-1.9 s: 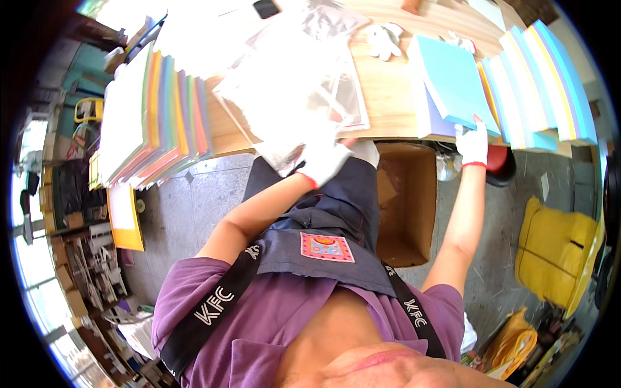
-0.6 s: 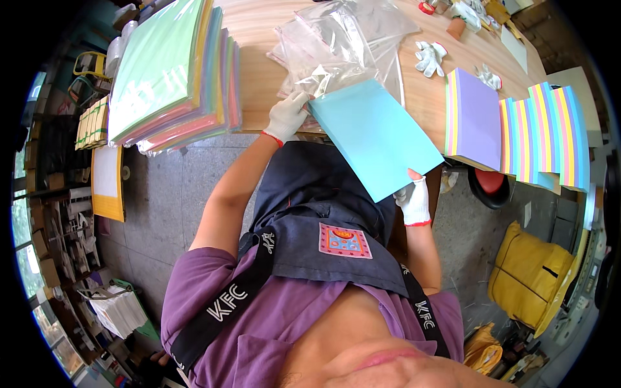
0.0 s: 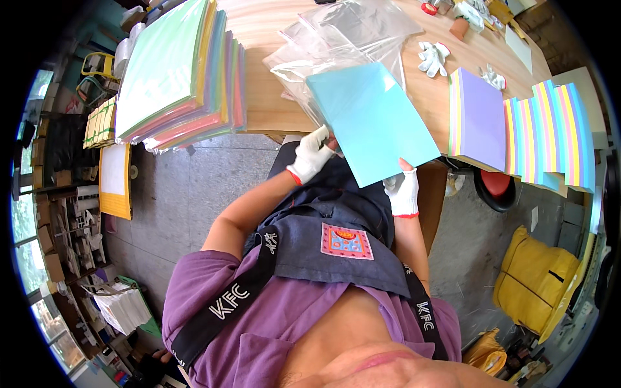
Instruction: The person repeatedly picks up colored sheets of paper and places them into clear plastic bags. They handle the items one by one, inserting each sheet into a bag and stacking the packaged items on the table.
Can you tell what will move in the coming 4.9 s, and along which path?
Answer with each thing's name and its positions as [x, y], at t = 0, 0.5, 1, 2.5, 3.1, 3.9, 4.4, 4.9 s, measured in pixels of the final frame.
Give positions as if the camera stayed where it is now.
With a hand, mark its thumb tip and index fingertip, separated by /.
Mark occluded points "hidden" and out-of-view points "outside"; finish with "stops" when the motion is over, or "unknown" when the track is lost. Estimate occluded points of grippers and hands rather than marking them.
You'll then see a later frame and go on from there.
blue paper stack: [372, 122] [357, 128] [364, 114] [364, 97] [367, 94] [355, 130] [310, 91] [160, 75]
clear plastic bag: [325, 82] [330, 90] [364, 116] [364, 107] [370, 105] [357, 130] [308, 92] [158, 76]
left hand: [336, 138]/[335, 135] [340, 154]/[350, 150] [343, 176]/[347, 170] [314, 157]/[313, 163] [323, 152]/[341, 147] [304, 147]/[311, 147] [258, 125]/[246, 123] [114, 117]/[114, 109]
right hand: [399, 161]/[398, 150] [382, 164]/[379, 159] [365, 156]/[362, 153] [508, 170]/[502, 179] [401, 150]/[398, 140] [392, 161]/[387, 170] [366, 124]/[358, 118] [182, 55]/[200, 61]

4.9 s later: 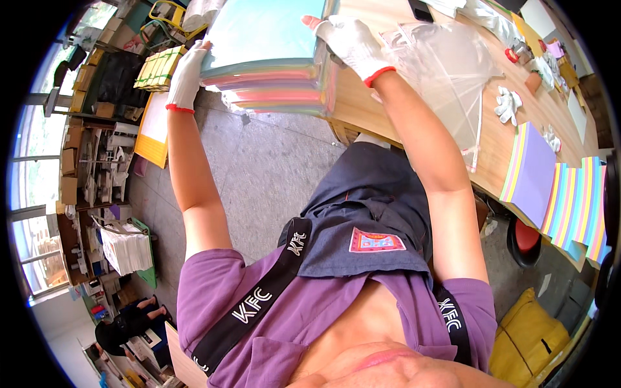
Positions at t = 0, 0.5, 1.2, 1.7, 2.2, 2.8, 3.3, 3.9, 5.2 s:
blue paper stack: [264, 31] [271, 19] stops
purple paper stack: [535, 175] [535, 175] [537, 180] [537, 176] [538, 171] [536, 175] [545, 177] [440, 180] [438, 147]
clear plastic bag: [264, 31] [271, 19] stops
clear plastic bag: hidden [427, 113] [427, 113] [427, 113] [427, 113] [427, 113] [431, 84] [420, 81] [433, 129]
left hand: [194, 58]/[194, 51] [295, 144]/[295, 135] [379, 168]/[388, 161] [378, 170]/[387, 162] [516, 184]/[509, 189] [517, 192]/[513, 193] [404, 127]/[408, 114] [386, 117]/[391, 110] [406, 184]/[409, 181]
right hand: [307, 19]/[316, 33] [508, 182]/[512, 180] [519, 201]/[526, 201] [522, 201]/[531, 195] [524, 202]/[532, 189] [544, 221]/[533, 207] [545, 217]/[545, 207] [477, 206]/[468, 194] [431, 190]/[428, 186]

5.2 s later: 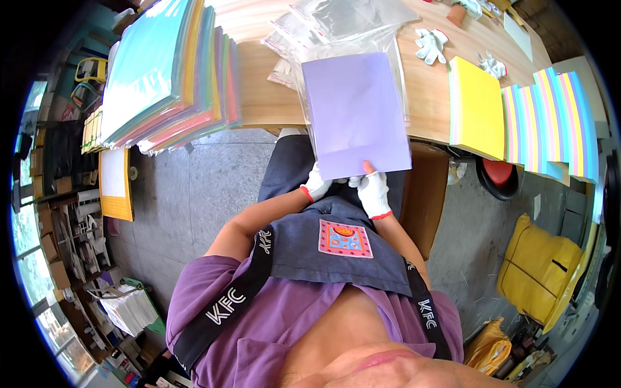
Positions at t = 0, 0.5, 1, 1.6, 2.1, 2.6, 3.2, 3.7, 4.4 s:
purple paper stack: [355, 114] [356, 78] [350, 79] [347, 86] [347, 86] [348, 88] [341, 108] [335, 97] [138, 74]
clear plastic bag: [349, 97] [354, 90] [348, 92] [346, 97] [345, 103] [345, 99] [340, 108] [335, 97] [139, 73]
left hand: [341, 162]/[344, 157] [335, 158]/[343, 158] [306, 147]/[308, 151] [295, 150]/[299, 154] [293, 135]/[307, 129] [293, 151]/[303, 141] [289, 134]/[296, 132] [297, 110]/[296, 113] [100, 112]/[105, 107]
right hand: [365, 160]/[362, 156] [367, 136]/[363, 131] [350, 125]/[344, 107] [376, 143]/[375, 149] [411, 167]/[418, 153] [375, 150]/[375, 145] [382, 139]/[381, 148] [380, 124]/[380, 122] [155, 62]/[182, 69]

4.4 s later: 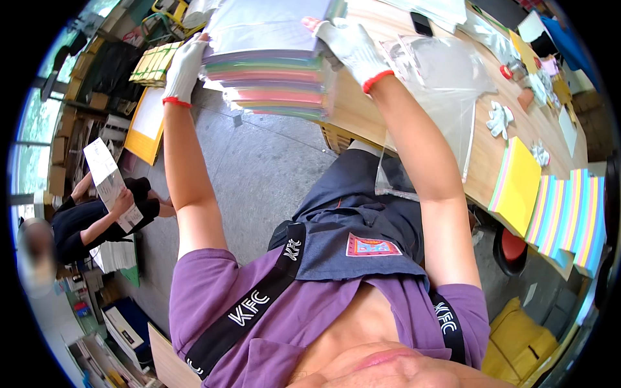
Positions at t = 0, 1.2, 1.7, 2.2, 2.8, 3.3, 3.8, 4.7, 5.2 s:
purple paper stack: [266, 23] [274, 8] stops
clear plastic bag: [266, 23] [274, 8] stops
clear plastic bag: hidden hidden hidden hidden hidden hidden hidden [441, 123] [436, 103]
left hand: [203, 37]/[205, 36] [376, 184]/[385, 174] [372, 182]/[381, 172] [372, 180]/[381, 170] [402, 194]/[414, 190] [409, 204]/[421, 200] [491, 195]/[489, 201] [485, 208]/[483, 200] [425, 119]/[432, 106]
right hand: [306, 23]/[322, 45] [503, 212]/[511, 213] [500, 213]/[513, 211] [505, 215]/[514, 212] [506, 214]/[513, 213] [507, 214]/[514, 215] [506, 214]/[514, 214] [527, 226]/[518, 215] [528, 223]/[529, 216]

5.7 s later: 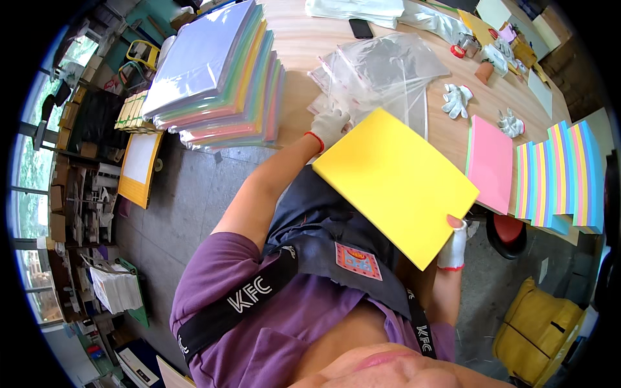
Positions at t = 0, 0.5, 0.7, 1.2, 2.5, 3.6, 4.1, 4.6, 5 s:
yellow paper stack: [396, 184] [393, 170] [393, 161] [398, 162] [374, 144] [365, 152] [377, 153] [380, 123] [377, 118]
clear plastic bag: [367, 82] [371, 91] [371, 86] [372, 89] [349, 107] [348, 117] [374, 133] stops
left hand: [345, 127]/[345, 122] [333, 129]/[336, 124] [339, 123]/[338, 120] [340, 119]/[338, 119] [365, 156]/[371, 157] [340, 171]/[354, 171] [357, 203]/[363, 197] [358, 195]/[363, 193] [333, 176]/[335, 180]
right hand: [450, 216]/[441, 201] [423, 205]/[417, 198] [420, 200]/[413, 194] [428, 198]/[420, 194] [394, 184]/[392, 177] [387, 195]/[384, 190] [382, 202]/[380, 199] [386, 171]/[385, 167] [393, 171]/[380, 164]

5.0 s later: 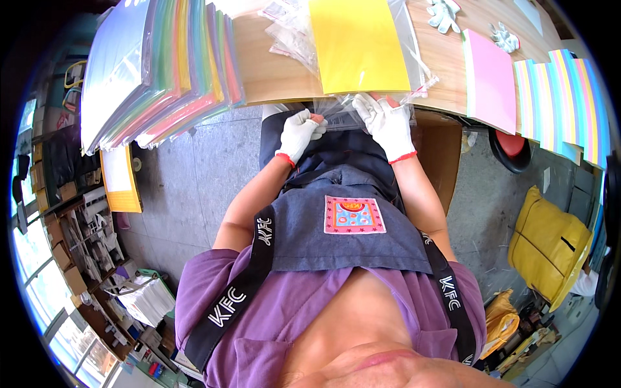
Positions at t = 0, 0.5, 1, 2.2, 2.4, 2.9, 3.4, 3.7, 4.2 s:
yellow paper stack: [358, 44] [357, 52] [357, 52] [353, 80] [353, 80] [346, 67] [108, 70] [120, 62] [120, 62]
clear plastic bag: [360, 58] [360, 62] [357, 69] [351, 80] [351, 79] [347, 67] [109, 69] [120, 62] [120, 62]
left hand: [319, 117]/[322, 120] [309, 121]/[316, 122] [301, 119]/[302, 115] [296, 108]/[300, 108] [299, 108]/[301, 104] [297, 74]/[296, 71] [55, 134]/[70, 125] [98, 141]/[94, 128] [262, 128]/[261, 116]
right hand: [386, 97]/[369, 92] [321, 123]/[325, 118] [456, 183]/[455, 184] [398, 114]/[397, 118] [399, 111]/[394, 115] [402, 90]/[391, 85] [143, 32]/[167, 36] [206, 16]/[208, 21] [474, 113]/[488, 113]

